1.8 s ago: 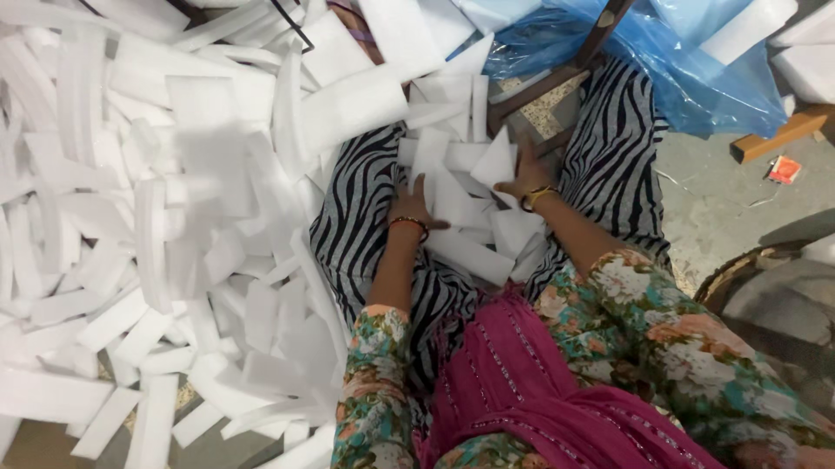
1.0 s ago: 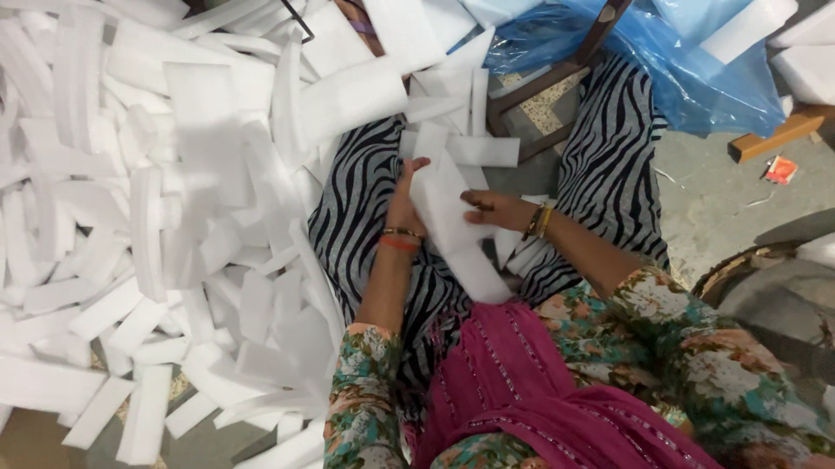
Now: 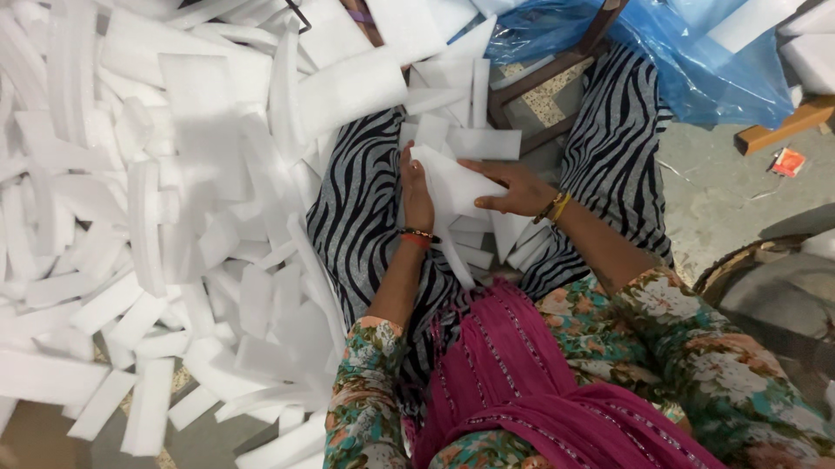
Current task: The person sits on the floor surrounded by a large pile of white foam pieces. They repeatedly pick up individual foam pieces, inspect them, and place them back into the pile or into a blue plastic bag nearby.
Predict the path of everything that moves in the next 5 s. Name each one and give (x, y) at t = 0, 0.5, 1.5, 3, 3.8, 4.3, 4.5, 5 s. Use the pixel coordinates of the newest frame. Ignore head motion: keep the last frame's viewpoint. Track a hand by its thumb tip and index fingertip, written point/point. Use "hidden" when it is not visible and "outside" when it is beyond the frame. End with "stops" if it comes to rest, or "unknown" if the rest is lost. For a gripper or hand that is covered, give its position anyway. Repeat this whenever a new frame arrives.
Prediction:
long white foam strip: (441, 227) (441, 226) (477, 207) (550, 29) (463, 224) (418, 180) (399, 165) (443, 140)
white foam triangle: (457, 185) (456, 186) (509, 166) outside (482, 164) (460, 221) (443, 211) (444, 120)
white foam triangle: (508, 232) (508, 232) (508, 232) (508, 232) (508, 232) (506, 217) (515, 175) (529, 163)
left hand: (414, 162)/(412, 142) (419, 175)/(407, 145) (460, 168)/(454, 101) outside (450, 148)/(416, 122) (393, 162)/(417, 158) (390, 167)/(422, 161) (432, 168)/(409, 153)
right hand: (475, 204)/(463, 162) (474, 206)/(462, 165) (529, 200)/(532, 137) outside (533, 140)/(503, 120) (513, 226)/(507, 197) (517, 191)/(490, 188) (540, 152)/(496, 162)

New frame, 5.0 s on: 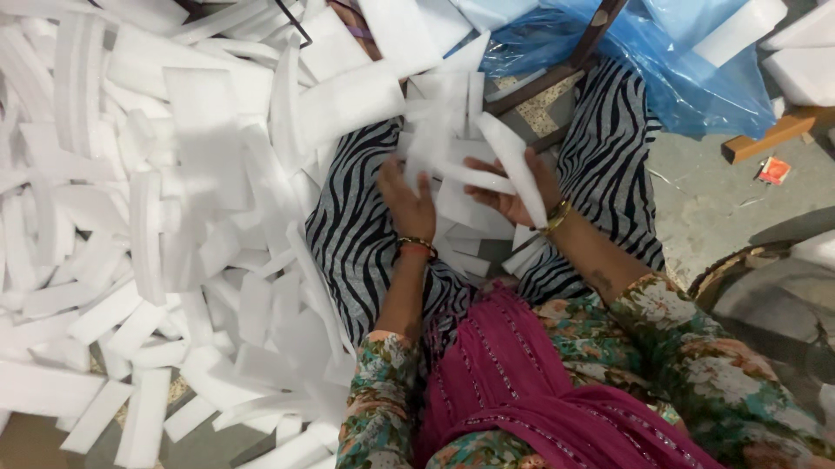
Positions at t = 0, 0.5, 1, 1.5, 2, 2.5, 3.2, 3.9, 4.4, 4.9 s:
long white foam strip: (433, 143) (429, 169) (450, 204) (447, 211) (441, 203) (436, 202) (441, 204) (468, 165) (522, 9) (519, 60)
white foam triangle: (434, 124) (420, 154) (427, 153) (470, 234) (467, 228) (463, 230) (465, 229) (499, 205) (576, 51) (572, 107)
white foam triangle: (514, 163) (527, 134) (460, 182) (470, 174) (470, 171) (464, 171) (467, 171) (509, 138) outside outside
left hand: (422, 171)/(400, 157) (416, 171)/(415, 157) (429, 175)/(418, 171) (435, 174)/(427, 157) (450, 173)/(429, 141) (442, 168)/(426, 143) (439, 167)/(421, 137) (448, 135)/(466, 86) outside outside
right hand: (529, 154)/(485, 165) (541, 147)/(518, 136) (480, 217)/(453, 171) (475, 218)/(471, 159) (482, 196)/(488, 155) (479, 215)/(477, 146) (485, 212)/(482, 145) (509, 188)/(526, 112) outside (604, 50)/outside

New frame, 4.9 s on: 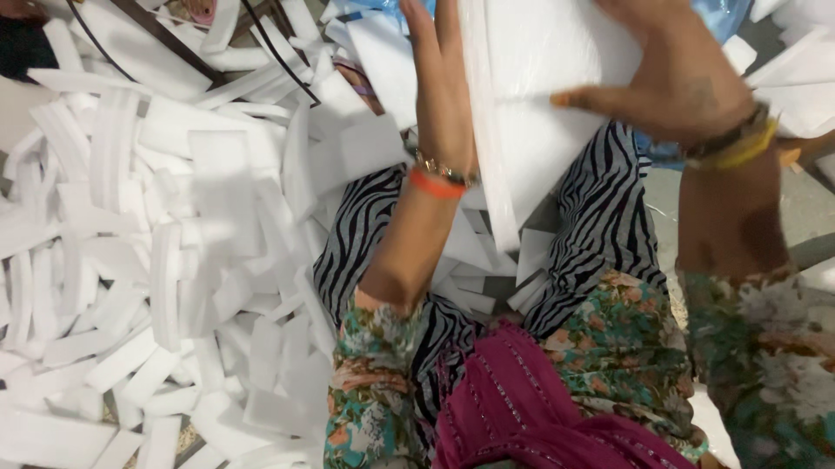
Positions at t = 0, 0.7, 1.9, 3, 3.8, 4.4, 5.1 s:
long white foam strip: (485, 111) (448, 243) (451, 140) (484, 167) (478, 179) stops
white foam triangle: (538, 150) (484, 270) (429, 153) (476, 165) hidden hidden hidden
white foam triangle: (548, 46) (471, 208) (475, 183) (463, 203) (467, 210) (469, 208) (473, 207)
left hand: (410, 31)/outside (444, 210)/(417, 173) (447, 210)/(448, 205) (451, 209)/(434, 187) (454, 212)/(441, 187) (455, 214)/(444, 189) (462, 208)/(453, 185)
right hand: (561, 100)/outside (489, 251)/(473, 178) (479, 218)/(472, 213) (498, 188)/(501, 158) (495, 205)/(489, 178) (497, 204)/(488, 178) (502, 198)/(487, 175)

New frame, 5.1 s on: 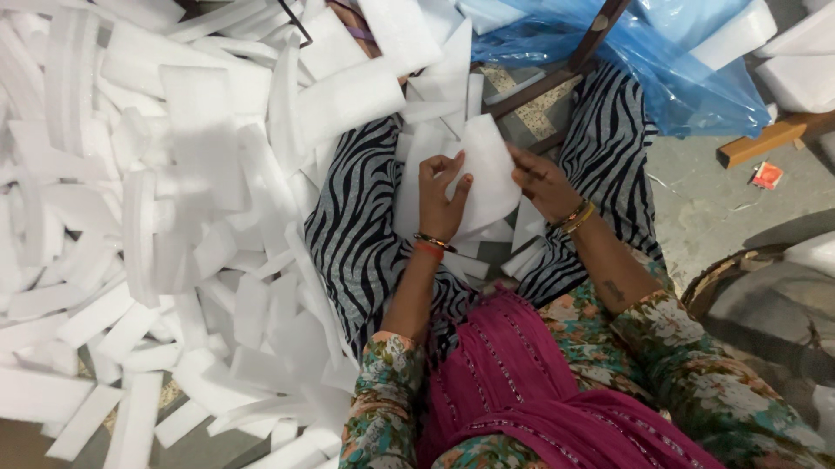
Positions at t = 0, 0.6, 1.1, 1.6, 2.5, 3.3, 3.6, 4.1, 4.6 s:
long white foam strip: (493, 146) (496, 144) (499, 150) (508, 152) (550, 59) (557, 27) (510, 108) (475, 162) (479, 175)
white foam triangle: (483, 179) (481, 172) (485, 175) (489, 169) (516, 83) (531, 52) (495, 130) (467, 189) (471, 207)
left hand: (472, 178)/(464, 153) (466, 175)/(452, 145) (468, 180)/(461, 149) (473, 175)/(466, 141) (492, 88)/(494, 33) (498, 34)/outside (483, 143)/(466, 92) (465, 184)/(441, 148) (453, 186)/(433, 155)
right hand: (514, 171)/(499, 146) (510, 167)/(506, 133) (510, 161)/(504, 152) (518, 151)/(507, 151) (569, 71)/(547, 69) (536, 104)/outside (497, 168)/(524, 101) (489, 193)/(492, 153) (522, 171)/(488, 163)

